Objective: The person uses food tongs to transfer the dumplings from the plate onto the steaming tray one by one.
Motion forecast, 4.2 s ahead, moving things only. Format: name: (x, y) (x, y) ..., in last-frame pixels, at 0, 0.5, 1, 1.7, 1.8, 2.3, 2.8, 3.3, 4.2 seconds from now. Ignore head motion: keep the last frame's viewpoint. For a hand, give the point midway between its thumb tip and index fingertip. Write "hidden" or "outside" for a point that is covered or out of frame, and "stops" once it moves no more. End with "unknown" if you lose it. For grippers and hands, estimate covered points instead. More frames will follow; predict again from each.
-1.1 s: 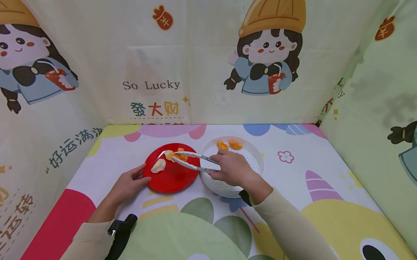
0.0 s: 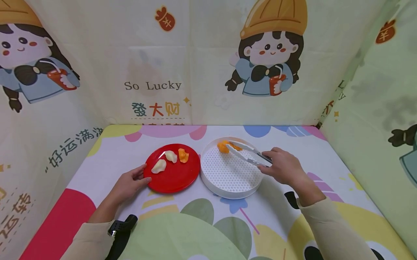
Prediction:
metal food tongs: (249, 154) (254, 156) (254, 157) (255, 157) (255, 157) (253, 155) (248, 152) (224, 155) (199, 156)
right hand: (262, 162) (268, 165) (268, 165) (267, 166) (266, 166) (267, 164) (260, 159) (236, 162) (207, 166)

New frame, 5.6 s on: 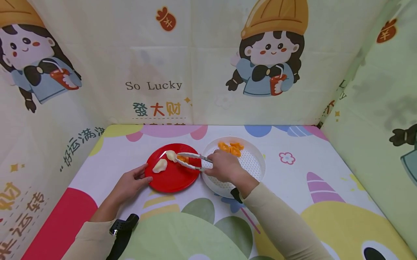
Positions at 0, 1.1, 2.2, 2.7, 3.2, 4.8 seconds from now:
metal food tongs: (196, 162) (196, 163) (201, 161) (224, 164) (251, 163) (265, 160)
orange dumpling: (182, 159) (180, 163) (182, 158) (202, 158) (229, 154) (247, 152)
right hand: (205, 170) (207, 170) (214, 168) (238, 169) (265, 170) (277, 166)

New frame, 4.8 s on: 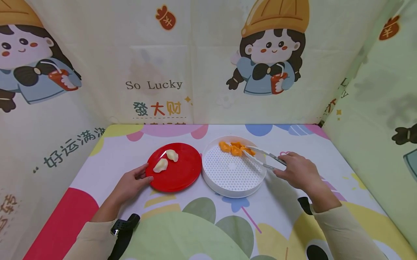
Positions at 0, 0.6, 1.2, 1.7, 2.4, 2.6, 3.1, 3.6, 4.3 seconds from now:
metal food tongs: (266, 159) (266, 157) (245, 155) (227, 154) (216, 151) (215, 152) (210, 153) (201, 155) (193, 156)
right hand: (278, 165) (277, 164) (257, 162) (238, 161) (226, 160) (227, 162) (222, 160) (213, 162) (204, 163)

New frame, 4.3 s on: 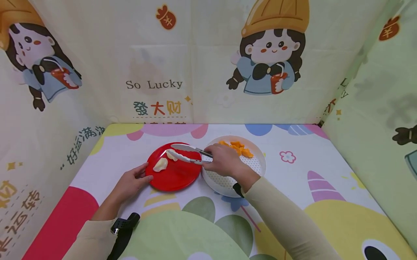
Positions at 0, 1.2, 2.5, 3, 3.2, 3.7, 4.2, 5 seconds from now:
metal food tongs: (193, 155) (190, 157) (189, 155) (205, 153) (215, 153) (234, 154) (239, 155) (238, 154)
white dumpling: (171, 155) (172, 153) (172, 150) (184, 146) (193, 144) (213, 144) (218, 145) (219, 147)
right hand: (203, 162) (198, 162) (201, 162) (219, 160) (229, 159) (249, 162) stops

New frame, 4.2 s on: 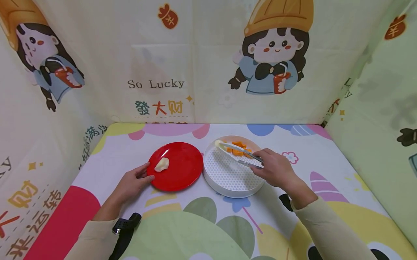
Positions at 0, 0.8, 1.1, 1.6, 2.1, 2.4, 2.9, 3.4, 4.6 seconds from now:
metal food tongs: (240, 155) (239, 154) (240, 154) (237, 155) (215, 158) (202, 161) (189, 169) (185, 169) (187, 166)
right hand: (254, 162) (251, 163) (251, 162) (248, 162) (228, 164) (215, 168) (201, 175) stops

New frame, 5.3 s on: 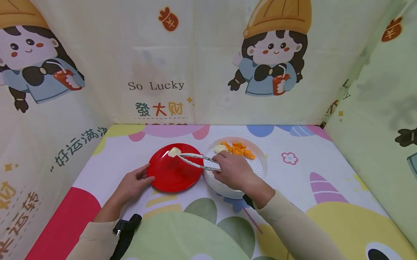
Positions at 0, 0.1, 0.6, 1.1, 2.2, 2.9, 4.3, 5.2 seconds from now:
metal food tongs: (201, 162) (205, 160) (230, 157) (247, 161) (256, 168) (257, 167) (222, 172) (196, 180)
white dumpling: (174, 152) (178, 150) (202, 144) (218, 145) (230, 153) (232, 155) stops
right hand: (213, 170) (217, 169) (242, 166) (260, 169) (270, 177) (270, 176) (231, 182) (203, 194)

